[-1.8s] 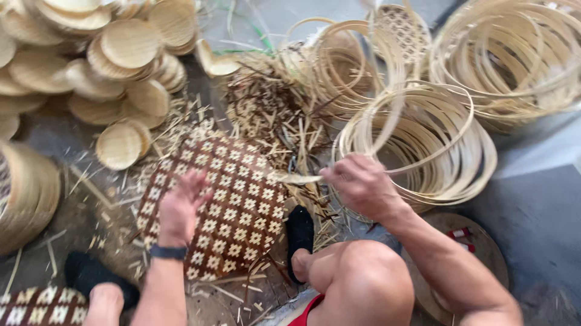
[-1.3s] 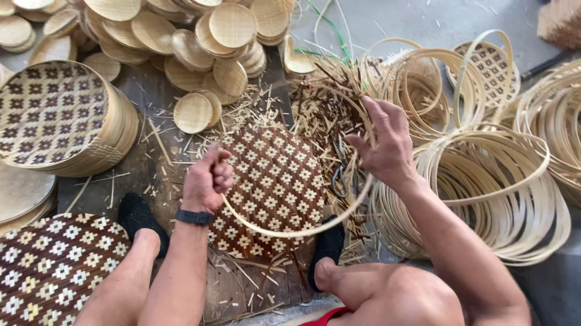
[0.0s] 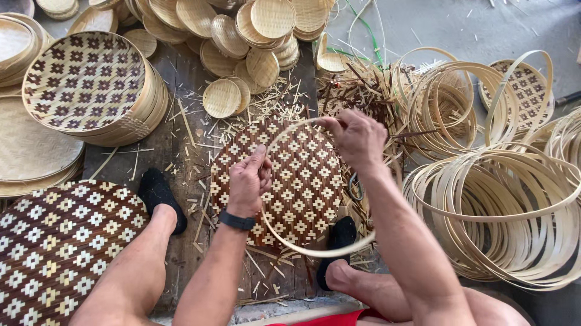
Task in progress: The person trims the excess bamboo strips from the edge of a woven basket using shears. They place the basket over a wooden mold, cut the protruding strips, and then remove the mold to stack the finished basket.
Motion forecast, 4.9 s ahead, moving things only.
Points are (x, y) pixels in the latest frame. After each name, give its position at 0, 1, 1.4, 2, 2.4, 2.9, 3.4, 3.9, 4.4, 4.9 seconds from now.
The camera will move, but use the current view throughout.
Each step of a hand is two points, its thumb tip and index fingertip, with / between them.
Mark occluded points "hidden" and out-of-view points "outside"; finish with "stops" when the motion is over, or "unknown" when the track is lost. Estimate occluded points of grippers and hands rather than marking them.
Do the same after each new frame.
thin bamboo hoop: (322, 187) (319, 201) (333, 220) (325, 222) (314, 199) (283, 163) (285, 187) (273, 121) (280, 160) (272, 163)
left hand: (259, 150)/(267, 167) (283, 144)/(284, 164) (279, 148)/(285, 168) (277, 152)/(275, 171) (254, 142)/(254, 165) (202, 135)/(218, 149) (212, 146)/(213, 161) (201, 158)/(226, 155) (205, 165)/(215, 176) (214, 173)/(212, 167)
right hand: (323, 120)/(348, 134) (293, 154)/(314, 142) (284, 160)/(320, 158) (290, 161)/(321, 161) (334, 127)/(340, 139) (361, 130)/(346, 143) (348, 131)/(358, 153) (345, 146)/(334, 158) (353, 136)/(345, 151) (328, 155)/(330, 152)

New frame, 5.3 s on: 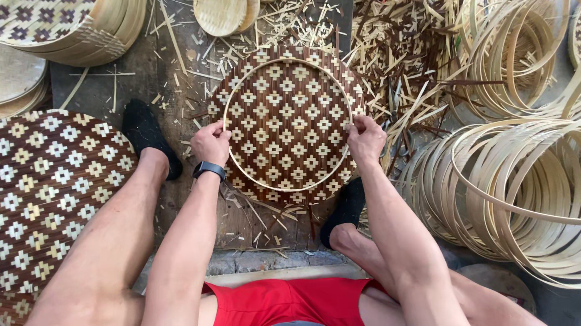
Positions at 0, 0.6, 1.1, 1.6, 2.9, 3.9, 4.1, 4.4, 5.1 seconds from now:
thin bamboo hoop: (288, 125) (290, 126) (292, 128) (288, 131) (293, 143) (290, 147) stops
brown and cream woven bamboo mat: (287, 124) (287, 124) (287, 124) (287, 124) (290, 150) (288, 153) (289, 156) (289, 151) (290, 150)
left hand: (228, 133)/(223, 122) (231, 134)/(225, 124) (233, 136)/(228, 130) (230, 138)/(221, 129) (295, 68)/(290, 80) (295, 74)/(293, 80) (301, 73)/(285, 87) (301, 71)/(288, 87) (298, 65)/(295, 68)
right hand: (350, 126)/(354, 121) (352, 127)/(356, 125) (352, 128)/(356, 126) (344, 129)/(351, 124) (312, 74)/(310, 71) (335, 86)/(334, 112) (336, 87)/(333, 114) (345, 96)/(336, 118) (324, 74)/(323, 71)

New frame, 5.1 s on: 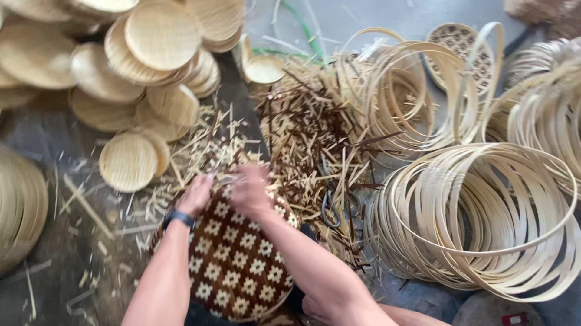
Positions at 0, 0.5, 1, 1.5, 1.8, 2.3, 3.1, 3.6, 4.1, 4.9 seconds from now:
thin bamboo hoop: (238, 249) (238, 243) (240, 246) (246, 246) (237, 252) (222, 244) hidden hidden hidden hidden
brown and cream woven bamboo mat: (236, 249) (239, 241) (240, 245) (246, 245) (237, 250) (221, 242) (232, 251) (230, 264) (239, 267) (241, 263)
round wooden mold with three battens: hidden hidden hidden hidden hidden hidden (225, 263) (224, 275) (234, 273) (240, 267)
left hand: (208, 176)/(208, 176) (173, 222)/(173, 231) (173, 238)/(173, 250) (171, 236)/(180, 249) (172, 250)/(159, 249) (151, 269)/(152, 268) (148, 271)/(161, 260) (230, 281)/(190, 279) (239, 283)/(193, 285) (222, 284)/(194, 258)
right hand: (233, 182)/(232, 178) (181, 217)/(214, 209) (182, 220)/(214, 209) (184, 217)/(216, 205) (285, 230)/(282, 219) (295, 248)/(301, 236) (293, 214)/(287, 208) (240, 248)/(218, 220) (252, 245)/(246, 213) (311, 211)/(319, 202)

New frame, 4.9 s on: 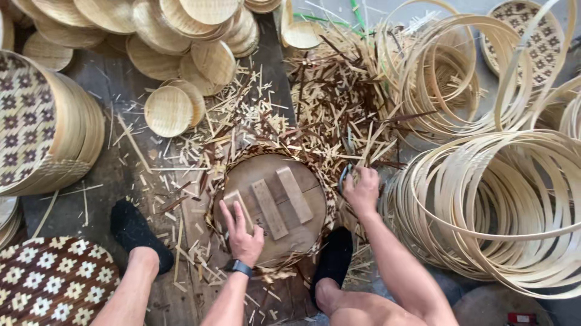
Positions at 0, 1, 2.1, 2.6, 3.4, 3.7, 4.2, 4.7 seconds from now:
brown and cream woven bamboo mat: (272, 210) (270, 191) (277, 188) stops
round wooden mold with three battens: (271, 209) (271, 189) (277, 185) stops
loose bunch of bamboo hoops: (463, 77) (463, 77) (472, 76) (479, 94) (479, 101) (548, 65) outside outside
grey-handled metal shears: (350, 172) (346, 169) (354, 106) stops
heap of brown and cream bamboo scraps: (336, 95) (342, 96) (379, 50) (389, 55) stops
left hand: (254, 225)/(234, 198) (302, 203)/(280, 183) (306, 209)/(282, 188) (306, 210)/(283, 189) (306, 206)/(285, 184) (305, 201)/(285, 179) (300, 196)/(279, 174) (299, 195)/(278, 173)
right hand: (344, 180)/(354, 174) (337, 180)/(343, 176) (429, 59)/(485, 57) (401, 113)/(436, 88) (412, 115)/(415, 111) (475, 62)/(496, 51) outside outside

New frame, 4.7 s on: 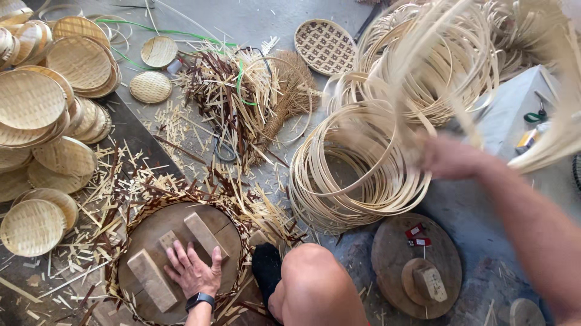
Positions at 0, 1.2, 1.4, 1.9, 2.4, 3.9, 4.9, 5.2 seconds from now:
loose bunch of bamboo hoops: (472, 86) (426, 135) (365, 159) stops
grey-handled metal shears: (224, 145) (224, 145) (224, 145) (224, 145) (227, 153) (231, 210) (233, 209) (217, 205)
left hand: (219, 251)/(188, 243) (225, 248)/(192, 242) (235, 241)/(183, 248) (233, 257)/(201, 237) (234, 256)/(201, 238) (229, 264)/(201, 235) (225, 280)/(212, 243) (226, 280)/(211, 244)
right hand: (423, 159)/(415, 143) (390, 184)/(386, 172) (274, 225)/(275, 225) (242, 159)/(239, 152) (238, 162)/(244, 157) (249, 215)/(253, 200) (245, 207)/(251, 199) (231, 202)/(232, 190)

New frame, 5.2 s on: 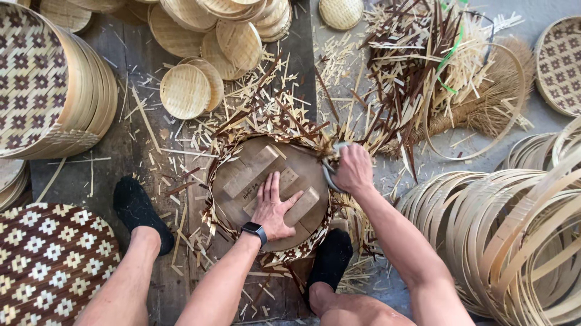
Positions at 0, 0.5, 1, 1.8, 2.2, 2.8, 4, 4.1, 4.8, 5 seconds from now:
brown and cream woven bamboo mat: (270, 197) (269, 198) (271, 201) (268, 201) (268, 200) (268, 196) (265, 202) (264, 203) (257, 201) (256, 200)
round wooden mold with three battens: (271, 193) (270, 194) (272, 201) (269, 199) (268, 199) (268, 196) (266, 202) (266, 203) (258, 200) (258, 199)
grey-handled metal shears: (329, 161) (324, 157) (331, 166) (334, 166) (324, 163) (374, 182) (323, 172) (323, 172) (329, 168) (313, 159)
left hand: (293, 230)/(302, 192) (281, 238)/(298, 207) (283, 162)/(237, 180) (293, 164)/(237, 175) (297, 168)/(240, 172) (307, 173)/(256, 162) (303, 176)/(248, 175) (304, 180)/(249, 175) (307, 198)/(260, 169) (306, 200)/(261, 168)
right hand: (338, 164)/(347, 154) (335, 162)/(344, 150) (340, 172)/(351, 160) (344, 170)/(352, 166) (335, 168)/(345, 161) (371, 201)/(351, 196) (328, 180)/(344, 172) (331, 178)/(344, 176) (333, 174)/(346, 164) (328, 168)/(335, 156)

